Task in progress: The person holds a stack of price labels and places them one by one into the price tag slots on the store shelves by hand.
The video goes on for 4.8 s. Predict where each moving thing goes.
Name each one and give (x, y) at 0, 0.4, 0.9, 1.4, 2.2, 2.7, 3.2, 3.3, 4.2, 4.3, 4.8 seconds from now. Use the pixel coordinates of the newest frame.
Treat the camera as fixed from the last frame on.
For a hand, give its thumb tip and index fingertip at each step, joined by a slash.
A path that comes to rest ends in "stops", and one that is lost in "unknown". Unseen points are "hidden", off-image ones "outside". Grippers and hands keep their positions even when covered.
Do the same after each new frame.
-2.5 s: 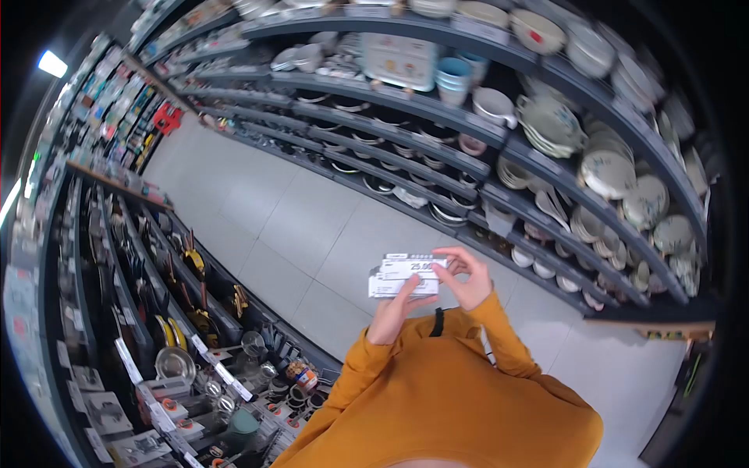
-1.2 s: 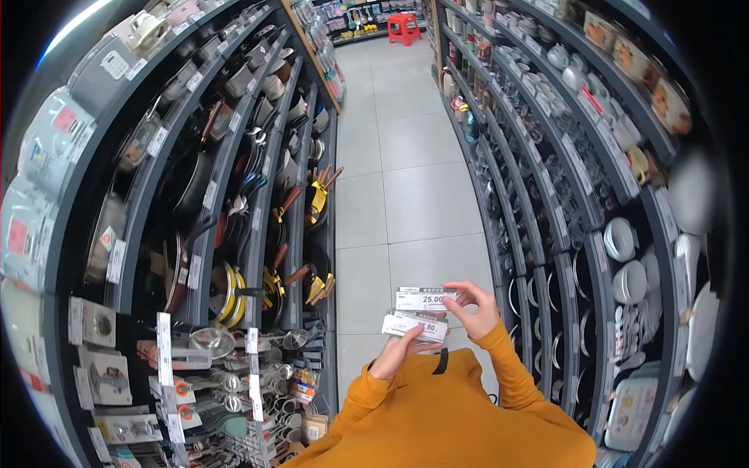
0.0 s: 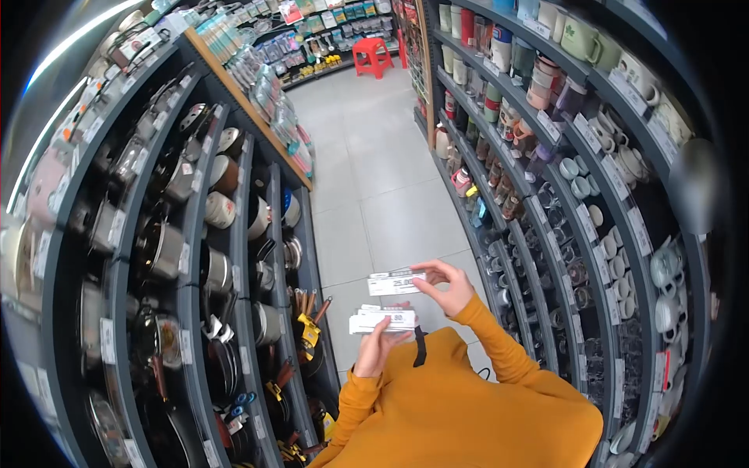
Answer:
stack of white price labels: (383, 321) (374, 224) (360, 111) (373, 82) (395, 52) (412, 37) (403, 34) (398, 37) (358, 77) (357, 78) (362, 72)
25.00 price label: (397, 283) (409, 194) (422, 104) (439, 52) (461, 41) stops
87.80 price label: (385, 319) (376, 224) (362, 111) (374, 82) (396, 52) (412, 38) (407, 35) (402, 37) (363, 83) (362, 83) (368, 75)
left hand: (386, 318)/(398, 306) (379, 220)/(388, 218) (365, 107)/(375, 111) (376, 78)/(384, 82) (397, 50)/(404, 55) (410, 36)/(419, 41) (404, 34)/(409, 37) (399, 37)/(404, 40) (357, 79)/(362, 84) (356, 80)/(362, 86) (363, 72)/(369, 78)
right hand: (416, 284)/(414, 270) (427, 187)/(427, 180) (425, 99)/(428, 95) (441, 45)/(443, 46) (459, 33)/(461, 33) (437, 31)/(440, 28) (411, 34)/(412, 36) (404, 40)/(406, 41) (358, 91)/(356, 94) (357, 90)/(355, 93) (365, 80)/(364, 84)

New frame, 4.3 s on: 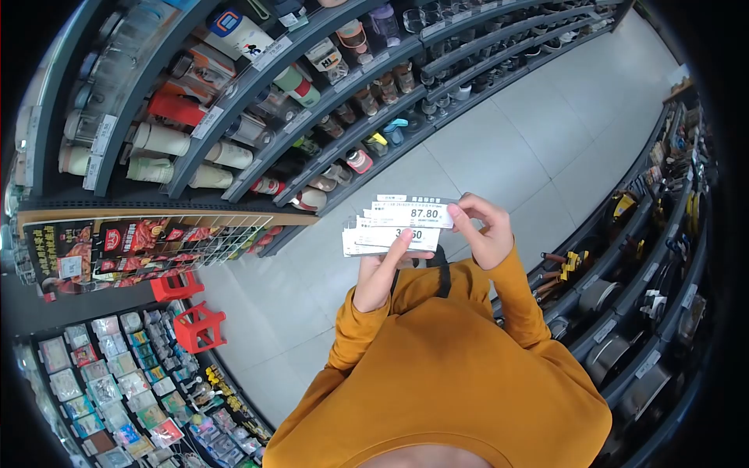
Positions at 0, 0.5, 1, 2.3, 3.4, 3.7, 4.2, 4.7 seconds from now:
stack of white price labels: (390, 239) (355, 240) (288, 222) (214, 241) (249, 219) (288, 194) (317, 194) (319, 175)
87.80 price label: (412, 214) (369, 216) (294, 198) (208, 226) (269, 130) (302, 88) (308, 94) (314, 95)
32.50 price label: (397, 238) (361, 238) (294, 219) (216, 239) (251, 217) (291, 191) (320, 191) (323, 172)
left hand: (404, 234)/(411, 218) (365, 231)/(373, 218) (294, 211)/(303, 198) (213, 233)/(219, 220) (247, 211)/(254, 197) (289, 183)/(295, 172) (317, 182)/(320, 173) (320, 163)/(322, 155)
right hand: (452, 209)/(451, 217) (407, 208)/(410, 212) (327, 186)/(332, 190) (229, 210)/(232, 206) (290, 125)/(289, 119) (318, 82)/(319, 80) (319, 85)/(319, 84) (324, 86)/(323, 85)

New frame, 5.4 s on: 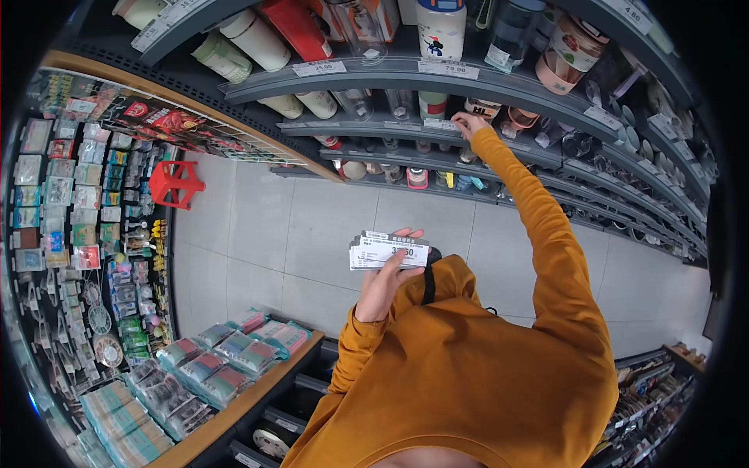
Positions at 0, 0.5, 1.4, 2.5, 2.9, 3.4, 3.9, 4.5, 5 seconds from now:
stack of white price labels: (389, 252) (382, 239) (398, 239) (434, 248) (440, 236) (422, 242) (432, 236) (436, 234) (403, 250)
32.50 price label: (393, 252) (390, 239) (405, 228) (450, 228) (507, 148) (509, 70) (509, 81) stops
11.50 price label: hidden hidden hidden (440, 248) (445, 236) (427, 242) (440, 236) (444, 230) (426, 236)
left hand: (401, 251)/(407, 229) (396, 244)/(396, 214) (413, 237)/(417, 219) (447, 248)/(454, 236) (454, 236)/(463, 222) (437, 244)/(444, 224) (447, 237)/(453, 214) (453, 232)/(458, 207) (431, 240)/(437, 235)
right hand: (456, 123)/(456, 121) (449, 129)/(448, 125) (444, 219)/(440, 206) (480, 236)/(482, 218) (540, 167)/(540, 152) (541, 77)/(536, 71) (540, 88)/(537, 73) (479, 229)/(476, 218) (453, 241)/(461, 232)

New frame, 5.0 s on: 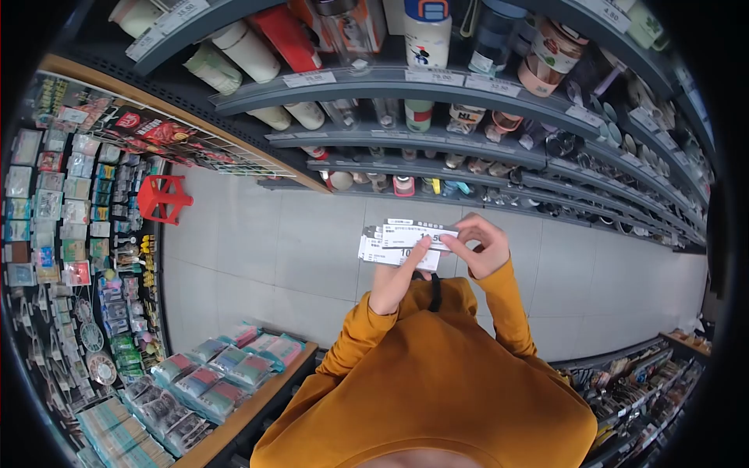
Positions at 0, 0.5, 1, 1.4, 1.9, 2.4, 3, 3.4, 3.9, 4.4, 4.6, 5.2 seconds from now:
stack of white price labels: (398, 253) (332, 222) (272, 200) (348, 225) (539, 315) (589, 258) (608, 203) (623, 229) (639, 237) (652, 257) (640, 278) (577, 341)
11.50 price label: (419, 238) (363, 210) (316, 186) (379, 213) (547, 311) (601, 259) (621, 143) (608, 142) stops
10.80 price label: (401, 256) (334, 224) (274, 200) (352, 226) (539, 318) (590, 261) (610, 206) (624, 230) (641, 238) (654, 256) (642, 276) (587, 335)
left hand: (424, 241)/(430, 236) (354, 218)/(366, 208) (275, 199)/(299, 190) (353, 220)/(376, 224) (548, 319)/(553, 312) (595, 263)/(597, 257) (614, 205)/(612, 197) (628, 228)/(623, 219) (645, 237)/(639, 225) (658, 260)/(654, 236) (647, 281)/(645, 256) (586, 344)/(589, 322)
right hand: (445, 241)/(452, 232) (383, 213)/(391, 215) (323, 191)/(330, 180) (397, 227)/(406, 215) (558, 332)/(567, 320) (614, 278)/(616, 270) (637, 153)/(637, 148) (627, 149)/(624, 144) (637, 195)/(637, 191) (649, 250)/(650, 239) (648, 267)/(648, 258) (599, 338)/(607, 321)

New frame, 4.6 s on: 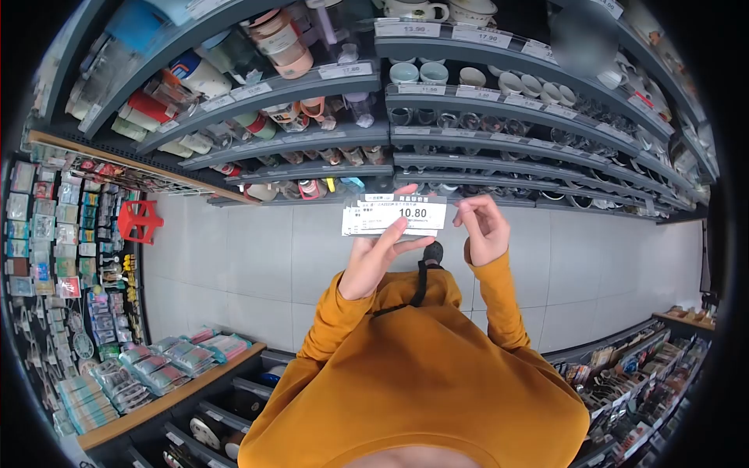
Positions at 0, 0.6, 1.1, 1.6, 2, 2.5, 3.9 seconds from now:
stack of white price labels: (393, 216) (299, 300) (360, 324) (556, 353) (620, 338) (657, 260) (682, 228)
10.80 price label: (401, 214) (321, 282) (380, 305) (560, 333) (618, 328) (654, 258) (656, 161)
24.50 price label: hidden hidden (365, 330) (556, 357) (619, 342) (657, 264) (682, 228)
left hand: (404, 218)/(411, 187) (305, 303)/(318, 279) (368, 327)/(383, 313) (564, 357)/(569, 342) (625, 341)/(625, 336) (662, 264)/(660, 258) (685, 228)/(680, 219)
right hand: (462, 206)/(461, 193) (333, 301)/(339, 278) (403, 328)/(416, 306) (579, 359)/(589, 348) (629, 351)/(635, 341) (667, 276)/(670, 268) (667, 165)/(665, 161)

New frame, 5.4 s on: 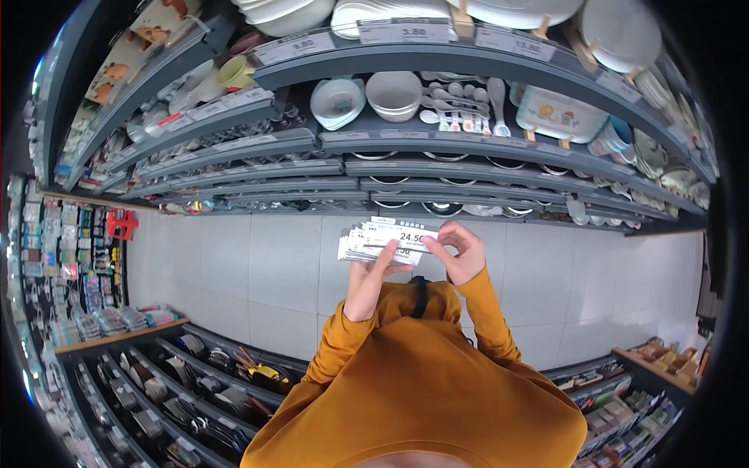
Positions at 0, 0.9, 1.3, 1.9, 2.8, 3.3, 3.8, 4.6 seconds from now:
stack of white price labels: (379, 247) (238, 275) (175, 290) (172, 243) (159, 236) (155, 239) (156, 235) (174, 223)
24.50 price label: (400, 236) (264, 243) (161, 222) (137, 166) (131, 164) (128, 165) (129, 161) (157, 164)
left hand: (391, 245)/(396, 233) (237, 272)/(250, 261) (172, 292)/(182, 279) (168, 242)/(180, 234) (156, 234)/(166, 232) (152, 238)/(161, 235) (154, 234)/(163, 230) (171, 222)/(182, 221)
right hand: (428, 241)/(434, 243) (280, 251)/(284, 244) (168, 226)/(170, 216) (141, 162)/(143, 154) (133, 164)/(134, 154) (129, 163)/(131, 155) (132, 159)/(133, 151) (160, 159)/(160, 152)

